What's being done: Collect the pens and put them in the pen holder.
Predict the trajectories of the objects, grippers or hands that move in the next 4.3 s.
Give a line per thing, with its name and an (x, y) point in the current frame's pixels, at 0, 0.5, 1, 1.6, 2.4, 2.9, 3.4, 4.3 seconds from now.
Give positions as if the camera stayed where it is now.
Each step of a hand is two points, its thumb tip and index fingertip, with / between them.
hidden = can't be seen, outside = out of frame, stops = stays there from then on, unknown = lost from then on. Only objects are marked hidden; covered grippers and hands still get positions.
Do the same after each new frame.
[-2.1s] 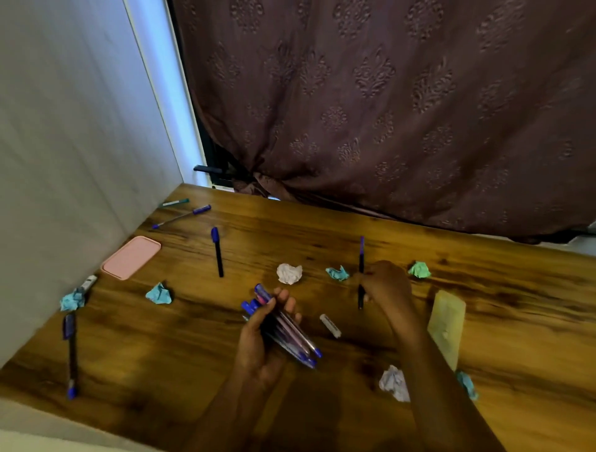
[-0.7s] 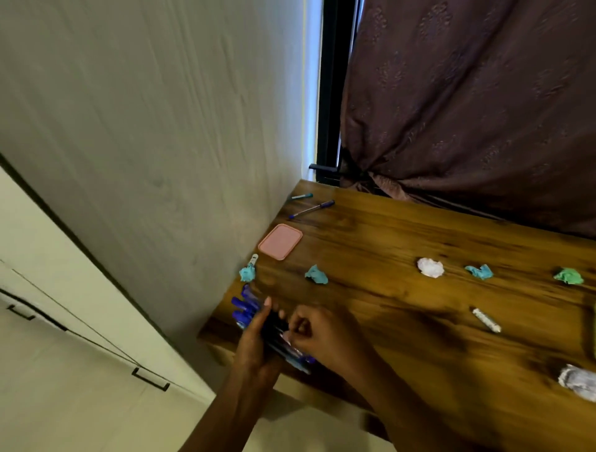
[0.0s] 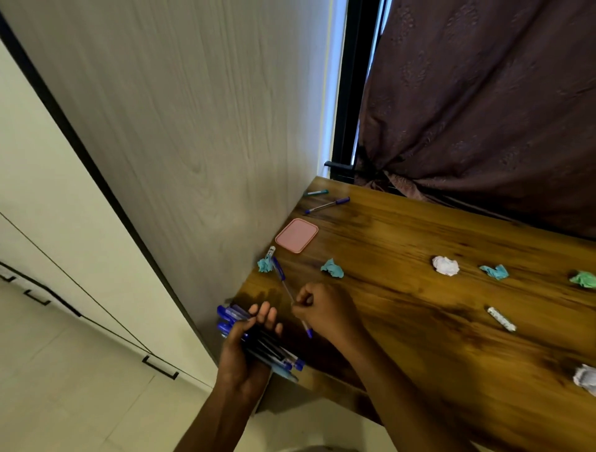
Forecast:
bunch of blue pens: (261, 343) (306, 270) (306, 251) (386, 322) outside outside outside outside
clear pen with blue cap: (327, 206) (327, 206) (328, 214) (401, 314) hidden hidden hidden hidden
left hand: (259, 317)/(261, 303) (303, 246)/(307, 244) (296, 232)/(302, 227) (386, 287)/(395, 294) unknown
right hand: (290, 307)/(295, 303) (339, 223)/(336, 219) (319, 216)/(316, 213) (426, 332)/(442, 332) unknown

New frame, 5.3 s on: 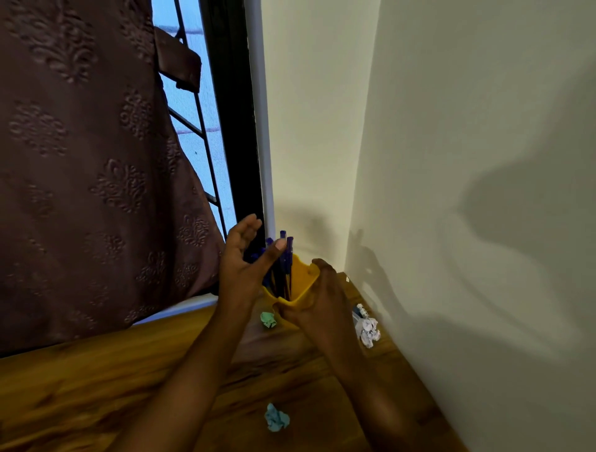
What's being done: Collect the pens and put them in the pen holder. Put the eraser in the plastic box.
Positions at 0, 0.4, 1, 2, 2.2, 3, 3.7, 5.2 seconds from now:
bunch of blue pens: (277, 266) (317, 237) (340, 252) (342, 244) (341, 252) stops
yellow pen holder: (294, 285) (322, 268) (333, 275) (334, 275) stops
small white wrapped eraser: (360, 310) (360, 310) (360, 310) (360, 310) (360, 310) (333, 299) outside hidden
left hand: (284, 241)/(258, 218) (254, 334)/(245, 317) (261, 339)/(249, 320) (262, 341)/(249, 323) (262, 341)/(250, 323) (243, 327)/(259, 319) outside unknown
right hand: (272, 303)/(312, 257) (309, 263)/(341, 249) (315, 273)/(352, 257) (344, 269)/(320, 258) (361, 288)/(362, 285) (336, 310)/(340, 300) outside unknown

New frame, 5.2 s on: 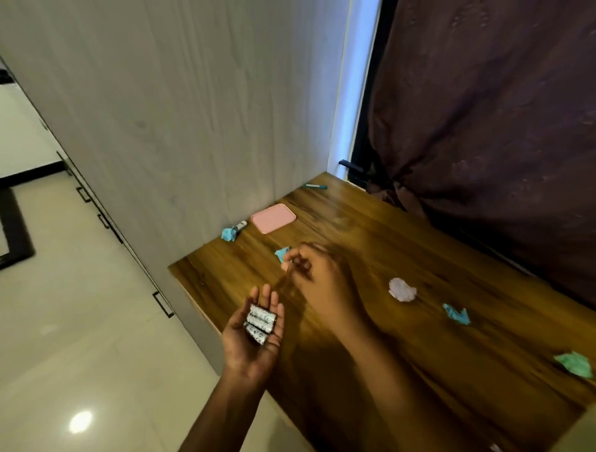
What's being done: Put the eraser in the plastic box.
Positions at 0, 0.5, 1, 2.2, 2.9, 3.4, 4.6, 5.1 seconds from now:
small white wrapped eraser: (255, 334) (183, 259) (241, 263) outside outside hidden hidden hidden
small white wrapped eraser: (260, 323) (194, 258) (253, 263) outside outside hidden hidden outside
small white wrapped eraser: (263, 314) (192, 244) (251, 250) outside outside hidden hidden hidden
small white wrapped eraser: (240, 226) (234, 224) (250, 238) outside hidden hidden hidden hidden
left hand: (255, 291)/(262, 285) (185, 236)/(207, 225) (246, 235)/(275, 235) unknown
right hand: (285, 265)/(283, 260) (240, 225)/(241, 224) (263, 245)/(271, 242) outside unknown

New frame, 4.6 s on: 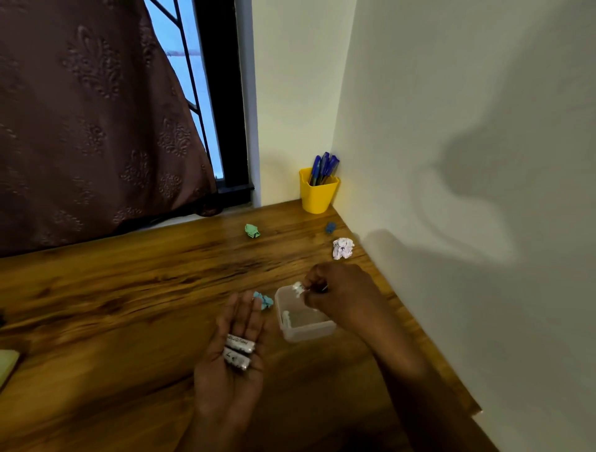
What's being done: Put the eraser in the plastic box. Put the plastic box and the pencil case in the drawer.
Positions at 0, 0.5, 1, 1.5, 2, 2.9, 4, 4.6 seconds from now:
small white wrapped eraser: (237, 359) (233, 349) (238, 348) (237, 337) (306, 297) hidden hidden hidden
small white wrapped eraser: (240, 344) (237, 336) (296, 286) (295, 302) (295, 319) hidden hidden hidden
small white wrapped eraser: (302, 289) (288, 321) (288, 321) (288, 321) (288, 321) hidden hidden hidden
left hand: (231, 322)/(250, 291) (223, 313)/(248, 288) (229, 296)/(252, 281) (213, 296)/(239, 272) (306, 335)/(272, 278) (122, 369)/(102, 310) outside outside
right hand: (301, 296)/(301, 285) (293, 290)/(288, 293) (299, 294)/(297, 286) (273, 309)/(263, 303) (314, 293)/(316, 285) (171, 343)/(176, 320) outside outside

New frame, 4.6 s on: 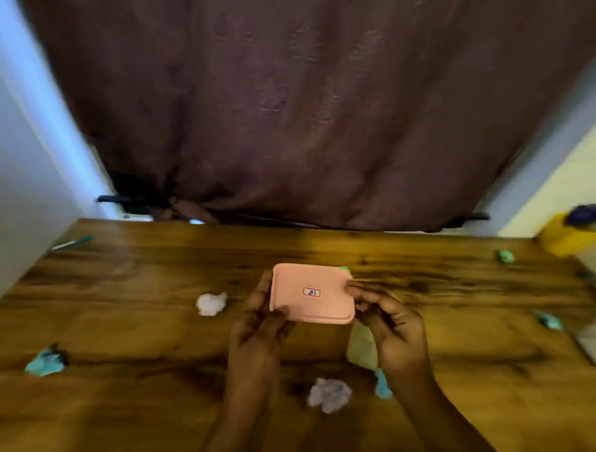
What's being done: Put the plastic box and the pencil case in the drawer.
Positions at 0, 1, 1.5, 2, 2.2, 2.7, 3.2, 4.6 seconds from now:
clear plastic box: (589, 341) (589, 341) (589, 341) (589, 341) (589, 341) (594, 351) (323, 375) (215, 377)
pink plastic lid: (312, 294) outside outside outside outside outside (333, 374) (216, 353)
left hand: (281, 310)/(278, 277) outside outside outside outside outside (305, 401)/(313, 364) outside
right hand: (359, 309)/(344, 289) outside outside outside outside outside (383, 400)/(379, 350) outside

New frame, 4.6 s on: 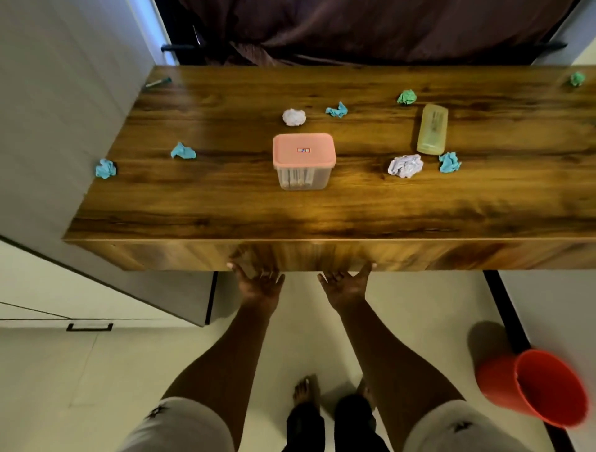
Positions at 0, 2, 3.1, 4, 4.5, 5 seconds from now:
clear plastic box: (304, 170) (303, 171) (401, 359) (433, 365) stops
pink plastic lid: (304, 150) (303, 153) (402, 354) (433, 364) stops
pale yellow pencil case: (432, 130) (432, 130) (432, 130) (432, 130) (433, 132) (454, 110)
wooden drawer: (303, 255) (273, 328) stops
left hand: (232, 259)/(263, 255) (281, 150)/(279, 151) (369, 377)/(342, 358) (418, 286)/(399, 251) (452, 158)/(422, 120) (444, 131)/(447, 84)
right hand: (372, 260)/(335, 263) (320, 154)/(334, 135) (389, 360)/(382, 316) (460, 254)/(448, 233) (457, 115)/(451, 111) (496, 102)/(495, 90)

